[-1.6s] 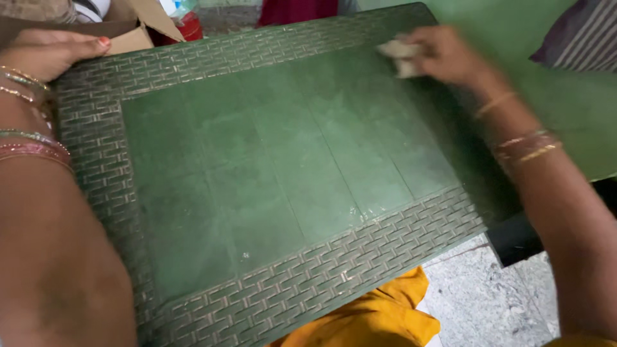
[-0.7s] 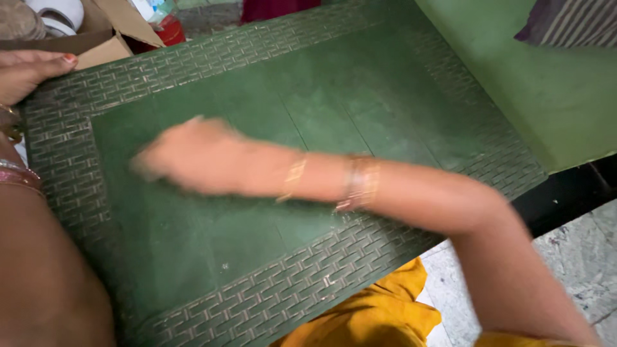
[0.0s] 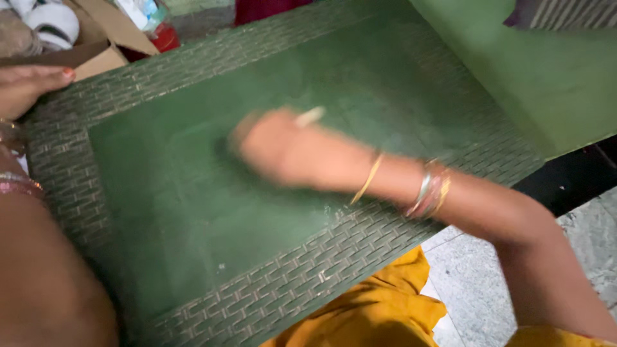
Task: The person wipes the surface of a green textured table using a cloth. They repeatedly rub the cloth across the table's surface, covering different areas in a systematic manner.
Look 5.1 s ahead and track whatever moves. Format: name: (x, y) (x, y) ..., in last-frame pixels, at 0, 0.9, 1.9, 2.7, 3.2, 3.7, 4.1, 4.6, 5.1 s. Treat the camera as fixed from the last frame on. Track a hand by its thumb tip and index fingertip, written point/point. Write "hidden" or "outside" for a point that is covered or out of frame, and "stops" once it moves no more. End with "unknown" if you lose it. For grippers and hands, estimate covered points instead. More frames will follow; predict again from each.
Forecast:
beige cloth rag: (275, 123) (346, 67) (127, 94) (171, 153) (218, 203) (178, 96) (246, 197) (224, 72) (317, 218)
left hand: (70, 75)/(84, 92) (71, 74)/(78, 77) (71, 73)/(70, 74) (74, 73)/(70, 74) (73, 72)/(69, 73) (73, 75)/(70, 77) stops
right hand: (269, 160)/(271, 154) (360, 66)/(364, 63) (138, 91)/(110, 78) (179, 159)/(166, 156) (230, 217)/(208, 209) (198, 88)/(178, 83) (263, 202)/(234, 202) (240, 67)/(224, 58) (336, 217)/(306, 214)

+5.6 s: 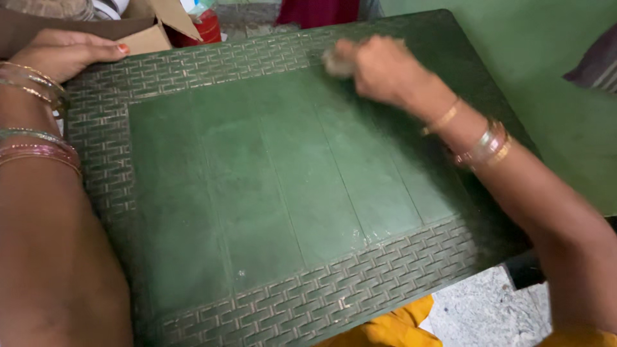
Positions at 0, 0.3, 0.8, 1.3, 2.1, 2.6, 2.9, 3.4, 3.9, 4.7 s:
beige cloth rag: (339, 62) (314, 264) (320, 98) (343, 77) (292, 170) (323, 63) (309, 97) (290, 67) (155, 179) (186, 58)
left hand: (122, 52)/(115, 54) (124, 56)/(117, 61) (128, 63)/(124, 64) (124, 62)/(129, 59) (125, 61)/(129, 61) (127, 60)/(132, 64) (129, 64)/(132, 64) (127, 62)/(135, 61) (130, 65)/(134, 63) (114, 37)/(130, 49)
right hand: (362, 74)/(342, 49) (322, 274)/(298, 271) (336, 114)/(313, 96) (364, 82)/(349, 63) (312, 190)/(289, 185) (345, 70)/(328, 59) (336, 115)/(312, 85) (313, 74)/(293, 53) (168, 203)/(149, 196) (200, 79)/(201, 76)

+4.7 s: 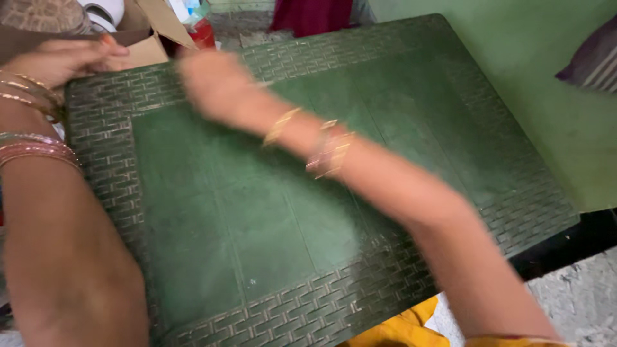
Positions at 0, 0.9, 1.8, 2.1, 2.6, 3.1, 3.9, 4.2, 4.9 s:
beige cloth rag: (185, 64) hidden (360, 72) (345, 122) (201, 61) (349, 81) (371, 87) (373, 87) (274, 56)
left hand: (112, 44)/(128, 56) outside/(96, 17) (285, 178)/(270, 103) (359, 171)/(361, 133) (219, 99)/(212, 64) (361, 116)/(367, 92) (380, 123)/(388, 92) (381, 122)/(390, 90) (288, 94)/(282, 59)
right hand: (200, 84)/(200, 81) (380, 34)/(387, 35) (372, 99)/(351, 80) (403, 127)/(378, 120) (396, 162)/(380, 108) (394, 162)/(385, 110) (416, 165)/(405, 109) (416, 167)/(409, 109) (420, 168)/(412, 111)

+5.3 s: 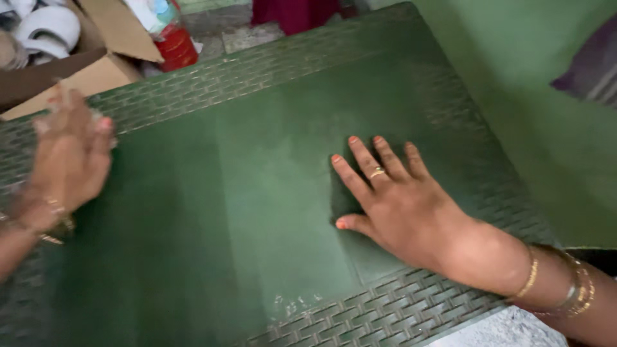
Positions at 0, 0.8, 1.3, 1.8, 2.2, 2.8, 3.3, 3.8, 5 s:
beige cloth rag: (73, 114) (403, 33) (109, 99) (243, 88) (300, 98) (337, 102) (292, 48) (414, 40) (443, 100)
left hand: (108, 126)/(78, 94) (415, 71)/(431, 22) (129, 128)/(128, 85) (256, 134)/(266, 95) (302, 150)/(318, 98) (339, 145)/(356, 106) (304, 92)/(307, 49) (408, 86)/(429, 41) (160, 165)/(152, 92)
right hand: (343, 224)/(337, 155) (337, 228)/(337, 156) (337, 228)/(339, 159) (339, 226)/(339, 156) (336, 225)/(340, 160) (336, 226)/(341, 159) (337, 227)/(338, 160) (335, 226)/(342, 161) (370, 169)/(376, 102)

